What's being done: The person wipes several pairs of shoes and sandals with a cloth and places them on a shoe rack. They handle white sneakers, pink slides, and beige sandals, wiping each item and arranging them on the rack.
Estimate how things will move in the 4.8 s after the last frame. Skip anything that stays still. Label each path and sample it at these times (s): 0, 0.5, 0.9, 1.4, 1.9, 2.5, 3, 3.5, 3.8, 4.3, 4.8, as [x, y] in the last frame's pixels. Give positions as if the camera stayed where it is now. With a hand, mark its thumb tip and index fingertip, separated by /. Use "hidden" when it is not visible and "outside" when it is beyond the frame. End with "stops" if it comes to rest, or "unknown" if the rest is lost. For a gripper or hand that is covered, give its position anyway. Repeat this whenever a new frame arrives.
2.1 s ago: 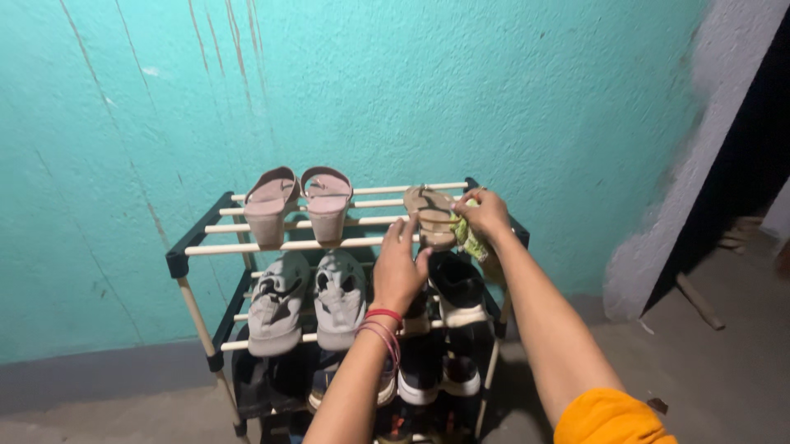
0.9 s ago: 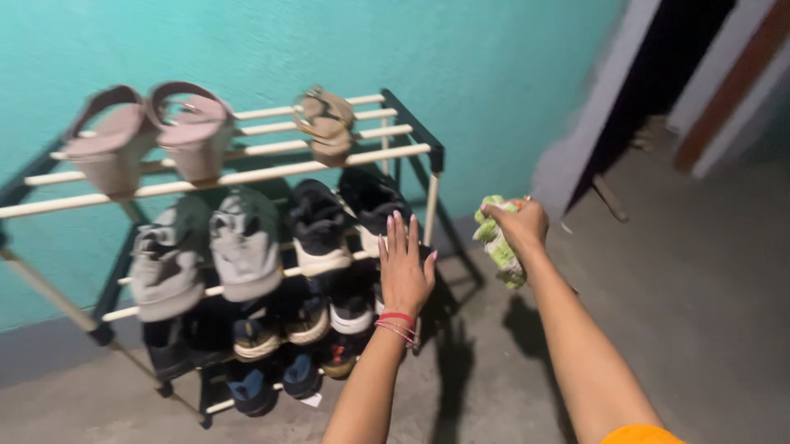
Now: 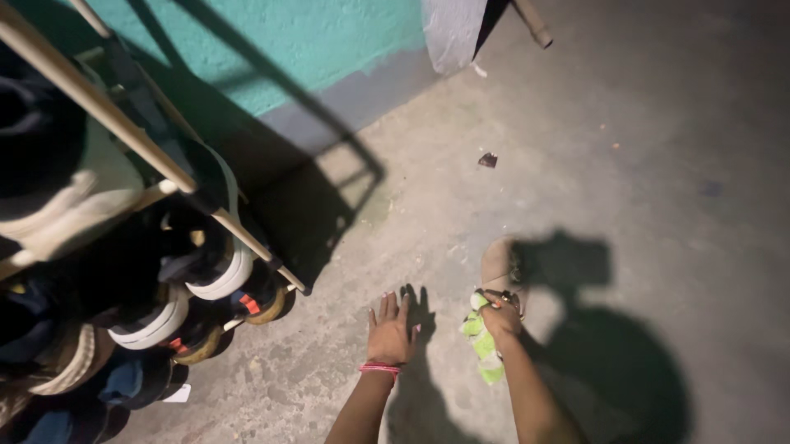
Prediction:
green and white cloth: [483, 337] [484, 325] [439, 323] outside outside outside outside outside outside outside outside
beige strappy sandal: [502, 276] [505, 274] [410, 279] [199, 388] outside outside outside outside outside outside outside
left hand: [416, 328]/[401, 294] [409, 328]/[393, 300] [373, 305]/[349, 287] [182, 350]/[218, 352] outside outside outside outside outside outside outside
right hand: [481, 307]/[486, 292] [480, 304]/[485, 292] [436, 305]/[429, 295] outside outside outside outside outside outside outside outside

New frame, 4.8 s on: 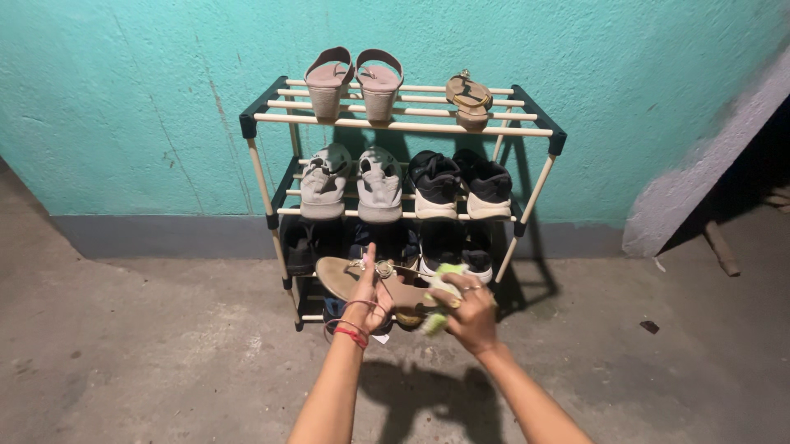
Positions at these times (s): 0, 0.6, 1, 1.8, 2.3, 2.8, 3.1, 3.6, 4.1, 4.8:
green and white cloth: [442, 294] [440, 300] [428, 327] [470, 326] [486, 311] [464, 307] [471, 299] [504, 317] [475, 296] [465, 293]
beige strappy sandal: [380, 287] [397, 298] [407, 309] [392, 304] [398, 289] [393, 287] [399, 283] [395, 288] [420, 304] [428, 272]
left hand: [366, 258]/[373, 245] [396, 263]/[413, 260] [383, 265]/[425, 279] [404, 272]/[391, 259] [379, 253]/[380, 250] [384, 253]/[380, 249] [398, 252]/[395, 249] [388, 253]/[382, 244] [411, 250]/[428, 260] [463, 243]/[456, 258]
right hand: [444, 307]/[431, 293] [447, 311]/[425, 295] [439, 308]/[413, 289] [487, 301]/[483, 291] [500, 291]/[504, 286] [477, 326]/[470, 295] [478, 316]/[458, 296] [493, 314]/[476, 297] [493, 294]/[475, 273] [475, 298]/[466, 282]

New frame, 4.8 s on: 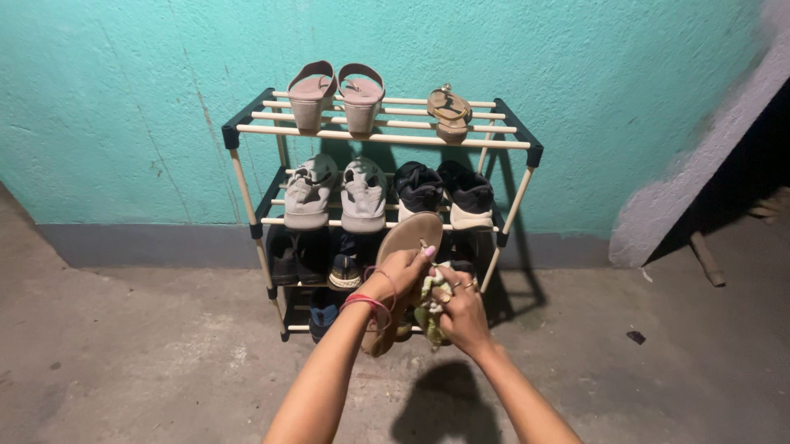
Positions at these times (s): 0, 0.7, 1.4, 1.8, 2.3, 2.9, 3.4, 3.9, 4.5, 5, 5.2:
green and white cloth: [433, 302] [451, 262] [423, 270] [413, 311] [427, 269] [408, 323] [445, 304] [407, 311] [427, 240] [451, 164] [454, 119]
beige strappy sandal: [399, 281] [393, 294] [393, 295] [380, 284] [380, 270] [380, 277] [351, 268] [386, 248] [412, 212] [435, 176] [442, 139]
left hand: [432, 252]/[427, 267] [427, 278]/[422, 280] [410, 253]/[407, 270] [406, 244]/[420, 251] [383, 221]/[402, 222] [400, 231]/[420, 235] [360, 219]/[374, 221] [395, 205]/[404, 226] [409, 169]/[399, 169] [423, 163]/[419, 156] [430, 127]/[419, 109]
right hand: [443, 307]/[434, 291] [468, 281]/[455, 252] [441, 285]/[419, 260] [417, 306]/[404, 290] [449, 275]/[432, 248] [416, 290]/[398, 282] [453, 280]/[450, 273] [392, 295]/[417, 271] [429, 214]/[443, 204] [449, 134]/[460, 114] [456, 93]/[466, 70]

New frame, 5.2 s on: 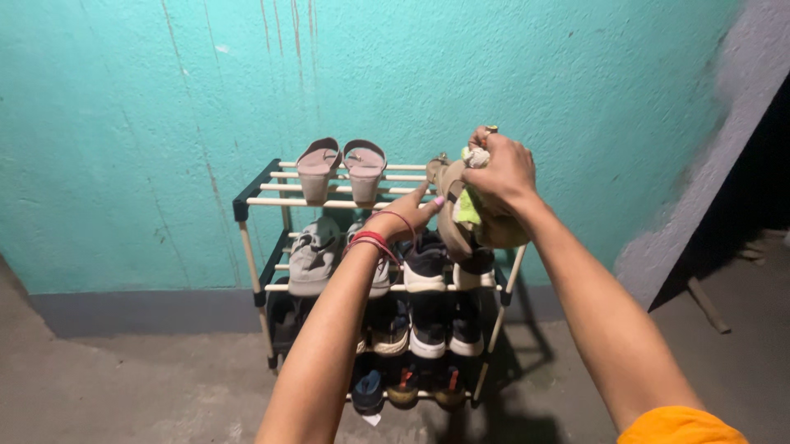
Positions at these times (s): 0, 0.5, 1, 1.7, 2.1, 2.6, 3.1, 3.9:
green and white cloth: [478, 203] [466, 153] [440, 173] [462, 214] [466, 229] [447, 368] [385, 439] [385, 439]
beige strappy sandal: [453, 210] [416, 164] [406, 182] [406, 180] stops
left hand: [443, 201]/[431, 183] [430, 201]/[408, 154] [414, 195]/[392, 184] [412, 198]/[399, 183] [410, 230]/[394, 208] [400, 325]/[384, 301] [381, 331]/[363, 304] [339, 183]/[314, 150]
right hand: [468, 172]/[476, 153] [425, 144]/[417, 130] [435, 162]/[441, 141] [449, 204]/[460, 180] [459, 221]/[465, 201] [454, 350]/[447, 335] [418, 353]/[421, 321] [355, 181]/[359, 158]

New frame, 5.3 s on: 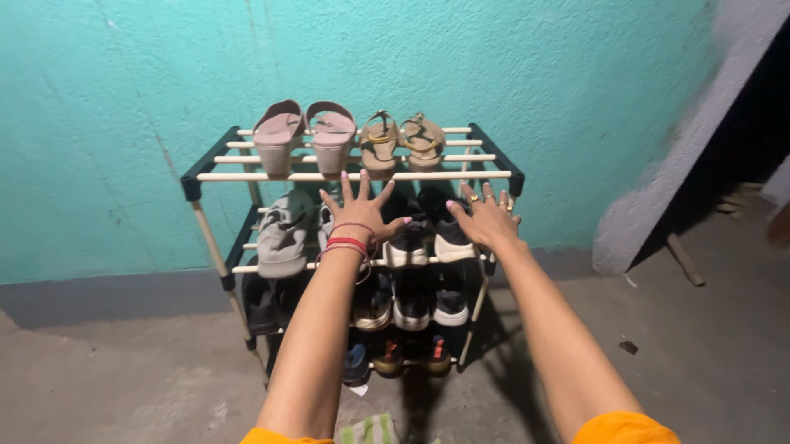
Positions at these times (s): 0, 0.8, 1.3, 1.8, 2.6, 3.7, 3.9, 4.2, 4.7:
left hand: [409, 225]/[392, 182] [253, 278]/[226, 234] [317, 321]/[295, 279] [388, 342]/[375, 302] [327, 369]/[312, 335] [404, 386]/[393, 356] [386, 383]/[376, 347] [351, 361]/[337, 324] [317, 322]/[297, 272]
right hand: [449, 206]/[464, 183] [293, 284]/[304, 248] [349, 319]/[358, 285] [415, 328]/[427, 298] [339, 372]/[347, 342] [416, 375]/[424, 350] [397, 373]/[404, 347] [358, 355]/[364, 325] [341, 308]/[348, 271]

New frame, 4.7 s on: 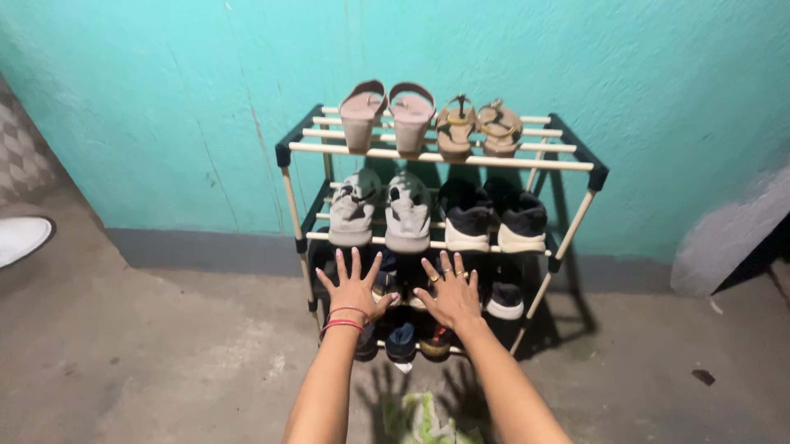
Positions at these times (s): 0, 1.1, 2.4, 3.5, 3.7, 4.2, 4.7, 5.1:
left hand: [393, 300]/[379, 252] [439, 208]/[425, 155] [453, 73]/[423, 56] [457, 97]/[432, 57] [459, 120]/[440, 77] [458, 135]/[434, 93] unknown
right hand: [416, 291]/[424, 257] [469, 187]/[484, 149] [515, 67]/[522, 62] [489, 74]/[510, 46] [471, 106]/[485, 75] [465, 123]/[479, 95] [464, 129]/[479, 102] [464, 132]/[477, 103]

